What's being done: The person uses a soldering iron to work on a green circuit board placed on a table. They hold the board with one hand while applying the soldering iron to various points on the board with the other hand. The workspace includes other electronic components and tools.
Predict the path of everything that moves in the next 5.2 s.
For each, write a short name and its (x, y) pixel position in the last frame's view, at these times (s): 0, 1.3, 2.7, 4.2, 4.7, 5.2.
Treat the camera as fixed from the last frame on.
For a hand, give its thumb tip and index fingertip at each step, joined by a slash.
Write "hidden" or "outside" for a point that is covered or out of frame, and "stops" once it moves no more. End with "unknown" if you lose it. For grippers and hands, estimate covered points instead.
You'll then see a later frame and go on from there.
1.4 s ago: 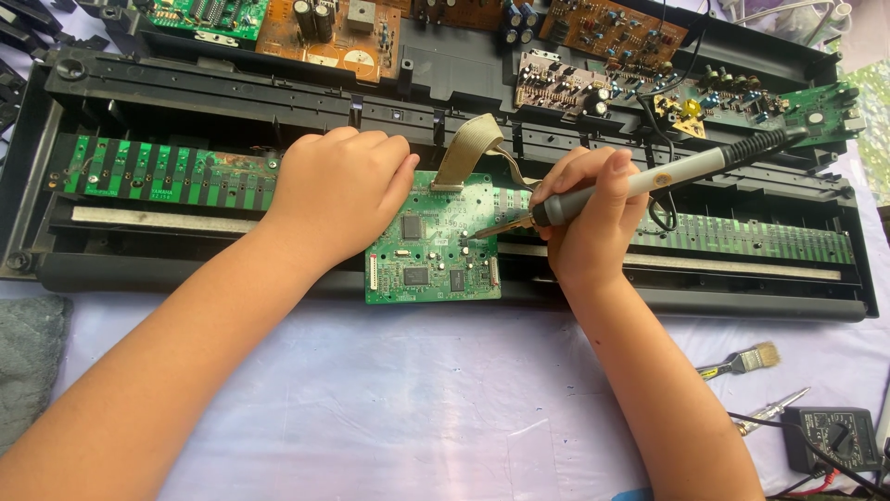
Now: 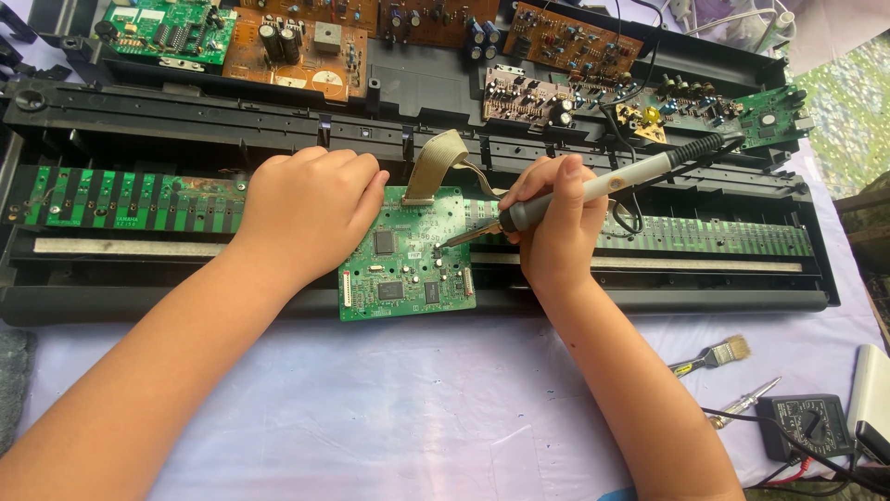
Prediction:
grey and white soldering iron: (590, 191) (592, 184) (583, 186) (582, 195) (573, 194) (562, 206)
right hand: (576, 155)/(523, 199) (565, 153)/(527, 202) (557, 155)/(521, 206) (552, 169)/(516, 218) (543, 172)/(511, 220) (514, 196)/(493, 238)

